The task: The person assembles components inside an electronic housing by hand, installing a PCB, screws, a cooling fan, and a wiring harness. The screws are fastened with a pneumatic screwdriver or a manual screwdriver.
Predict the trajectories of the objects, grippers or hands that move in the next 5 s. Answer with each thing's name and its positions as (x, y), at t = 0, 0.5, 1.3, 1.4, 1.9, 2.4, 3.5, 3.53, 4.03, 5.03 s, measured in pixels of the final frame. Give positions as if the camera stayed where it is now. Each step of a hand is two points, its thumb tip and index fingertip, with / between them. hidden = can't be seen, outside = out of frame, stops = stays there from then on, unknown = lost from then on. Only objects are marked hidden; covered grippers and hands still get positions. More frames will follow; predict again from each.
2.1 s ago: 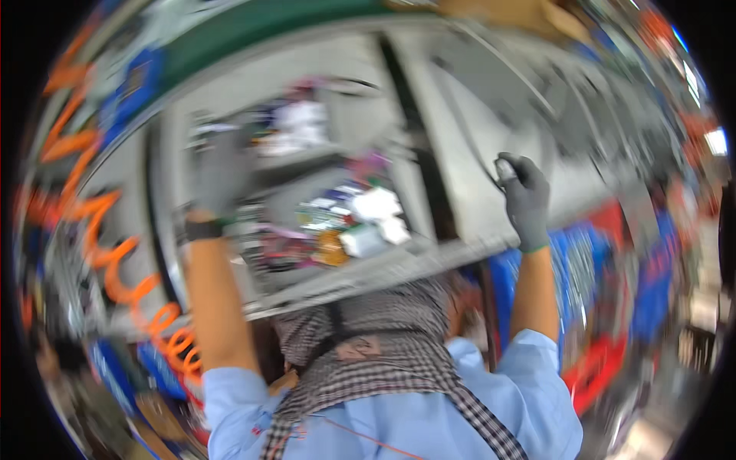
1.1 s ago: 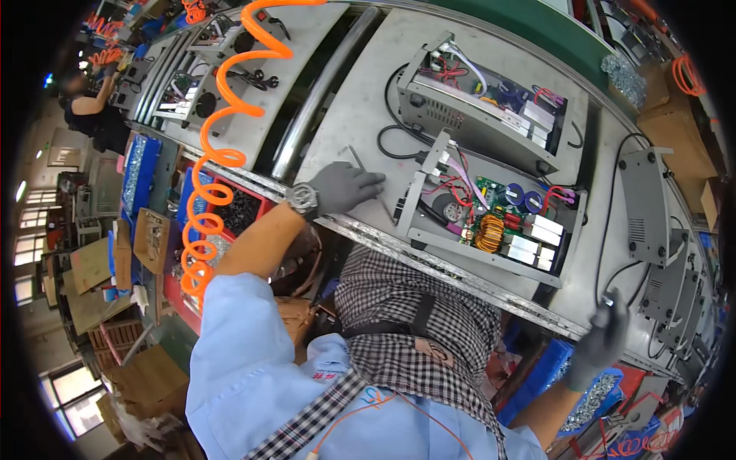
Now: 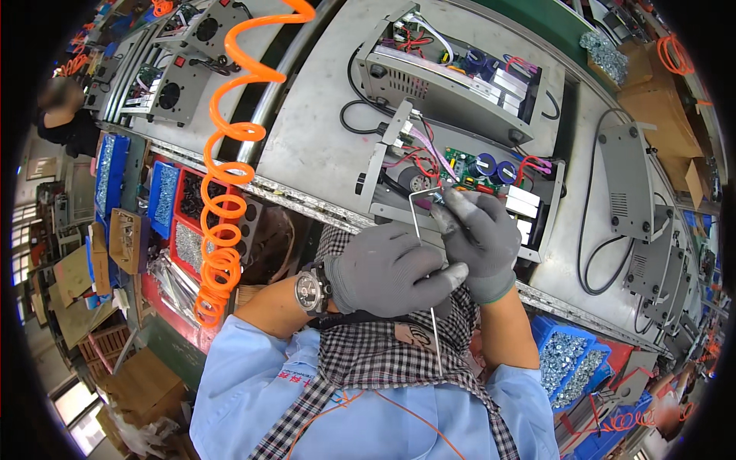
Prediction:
bent metal bracket strip: (424, 276) (450, 265) hidden hidden hidden hidden hidden hidden (393, 189) hidden
grey housing with circuit board: (466, 184) (466, 184) (466, 184) (466, 184) (466, 184) (466, 184) (455, 203) (456, 197) (438, 174) (203, 88)
white pallet board: (414, 127) (414, 127) (414, 127) (414, 127) (414, 127) (414, 127) (414, 127) (414, 127) (414, 127) (271, 48)
left hand: (436, 286)/(459, 268) (447, 283)/(484, 273) (466, 243)/(476, 221) (463, 244)/(472, 224) (458, 254)/(461, 236) (451, 252)/(455, 236) (443, 224)/(446, 212) (441, 217)/(443, 206) (421, 230)/(424, 218) (288, 147)/(279, 139)
right hand: (439, 211)/(447, 188) (452, 215)/(445, 190) (406, 199)/(404, 194) (403, 198)/(401, 194) (401, 205)/(390, 198) (392, 197)/(389, 186) (415, 136)/(408, 121) (444, 110)/(439, 91) (492, 246)/(500, 235) (407, 247)/(409, 225)

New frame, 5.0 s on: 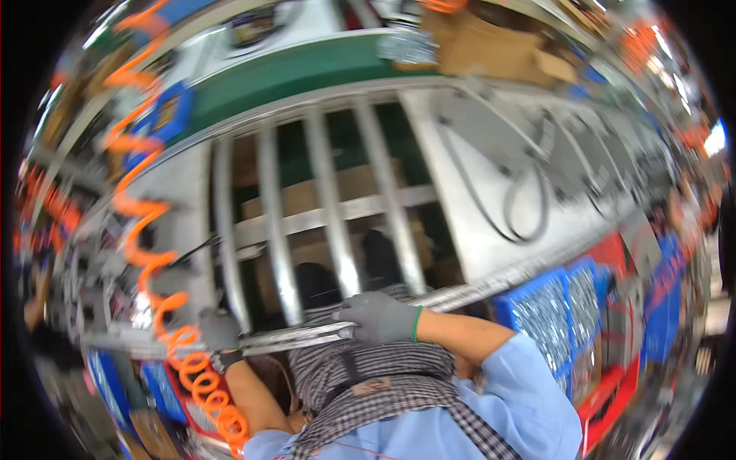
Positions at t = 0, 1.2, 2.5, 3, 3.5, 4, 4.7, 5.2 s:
grey housing with circuit board: (132, 305) (97, 307) stops
empty grey housing with power cord: (489, 129) (371, 135) (333, 280) (339, 293) (339, 293) (333, 289) (335, 283) (344, 287)
empty grey housing with power cord: (572, 161) (485, 160) (299, 187) (312, 184) stops
white pallet board: (161, 236) (114, 263) stops
left hand: (219, 308)/(210, 305) (331, 129)/(330, 124) (327, 280)/(304, 251) (385, 186)/(382, 178) (378, 191)/(374, 190) (397, 276)/(389, 253) (373, 278)/(366, 279) (364, 275)/(368, 272)
right hand: (342, 335)/(334, 317) (468, 176)/(466, 145) (371, 173)/(368, 153) (384, 165)/(391, 154) (385, 162)/(385, 158) (426, 255)/(428, 238) (380, 272)/(391, 248) (600, 320)/(609, 305)

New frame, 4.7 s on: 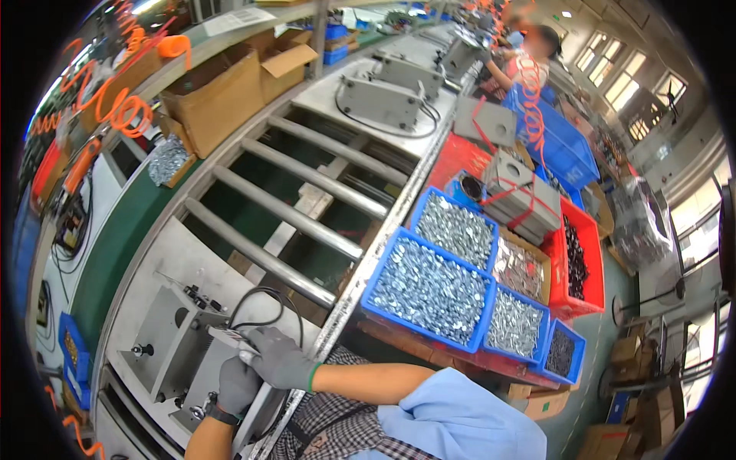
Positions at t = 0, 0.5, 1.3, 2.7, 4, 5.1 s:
empty grey housing with power cord: (170, 339) (170, 339) (168, 332) (182, 329) (160, 338) (160, 338)
long red-handled brush: hidden (504, 187) hidden (135, 297) (215, 390) (230, 362)
left hand: (255, 362)/(257, 365) (243, 367)/(247, 361) (181, 311)/(174, 297) (202, 296)/(205, 292) (267, 351)/(269, 344) (266, 350)/(268, 347)
right hand: (248, 357)/(244, 333) (489, 205)/(487, 185) (511, 186)/(498, 176) (185, 309)/(185, 307) (250, 370)/(256, 362) (260, 357)/(264, 356)

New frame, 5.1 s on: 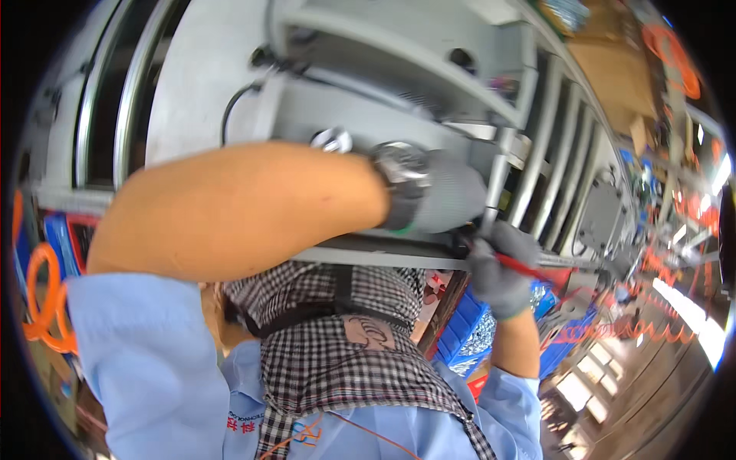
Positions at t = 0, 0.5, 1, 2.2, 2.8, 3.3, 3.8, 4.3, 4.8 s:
empty grey housing with power cord: (374, 172) (363, 190) (369, 188) stops
long red-handled brush: (531, 271) (512, 339) (538, 332) hidden (551, 327) (551, 327) (551, 327) hidden hidden
strapped stack of grey metal plates: hidden (545, 345) (545, 345) (531, 328) (543, 334) stops
silver flange nut: hidden hidden hidden hidden hidden hidden (530, 298) (494, 151) (471, 93)
small flat metal tab: hidden hidden hidden hidden hidden (476, 334) (485, 340) (502, 312) (531, 249)
left hand: (440, 208)/(438, 205) (398, 163)/(394, 151) (516, 236)/(517, 227) (522, 161)/(519, 153) (513, 267)/(524, 264) (507, 292)/(513, 286) (533, 301)/(531, 296) (502, 160)/(504, 148) (462, 95)/(471, 85)
right hand: (474, 240)/(473, 241) (520, 303)/(520, 295) (534, 325)/(538, 324) (528, 329)/(523, 333) (476, 332)/(484, 335) (476, 337)/(476, 333) (482, 338)/(486, 337) (498, 350)/(501, 353) (521, 249)/(531, 246)

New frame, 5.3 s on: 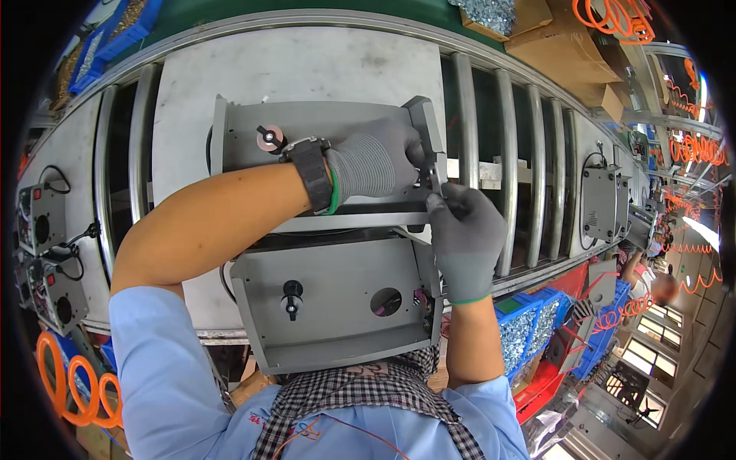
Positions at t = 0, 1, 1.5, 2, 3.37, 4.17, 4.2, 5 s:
left hand: (412, 178)/(411, 163) (420, 181)/(424, 174) (428, 190)/(414, 193) (429, 195)/(414, 189) (391, 183)/(406, 177) (368, 127)/(367, 113) (371, 128)/(372, 114) (438, 135)/(420, 134)
right hand: (437, 203)/(444, 193) (470, 159)/(460, 159) (448, 150)/(441, 144) (453, 150)/(446, 145) (402, 151)/(407, 137) (508, 312)/(518, 306) (512, 312)/(525, 305) (434, 175)/(448, 140)

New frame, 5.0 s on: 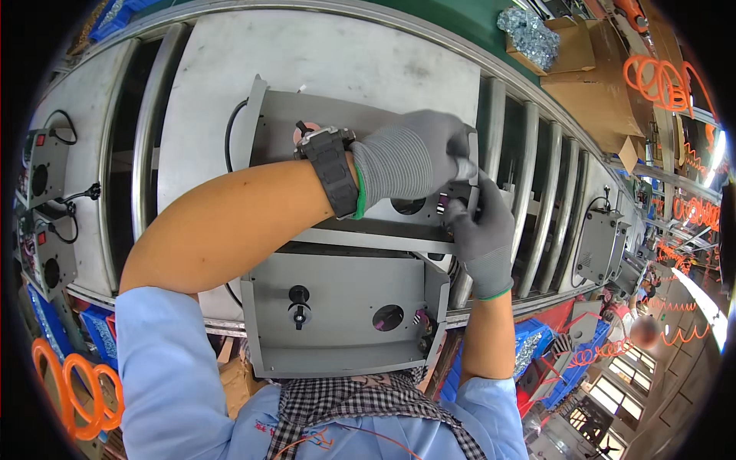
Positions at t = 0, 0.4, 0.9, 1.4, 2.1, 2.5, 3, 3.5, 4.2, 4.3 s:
empty grey housing with power cord: (362, 167) (358, 170) (357, 174) (356, 174) (360, 172) (356, 171) (343, 169) (355, 164) (360, 156) (360, 156)
left hand: (473, 167)/(454, 160) (442, 230)/(417, 216) (449, 241)/(428, 229) (446, 247)/(423, 232) (445, 245)/(412, 230) (442, 242)/(422, 235) (424, 243)/(417, 233) (396, 172)/(389, 158) (509, 340)/(515, 332) (505, 336)/(509, 327)
right hand: (458, 203)/(478, 171) (463, 201)/(468, 188) (460, 198)/(469, 187) (460, 198)/(469, 188) (463, 197)/(467, 187) (464, 200)/(466, 187) (452, 195)/(457, 183) (443, 181)/(444, 164) (480, 374)/(475, 376) (482, 376)/(477, 376)

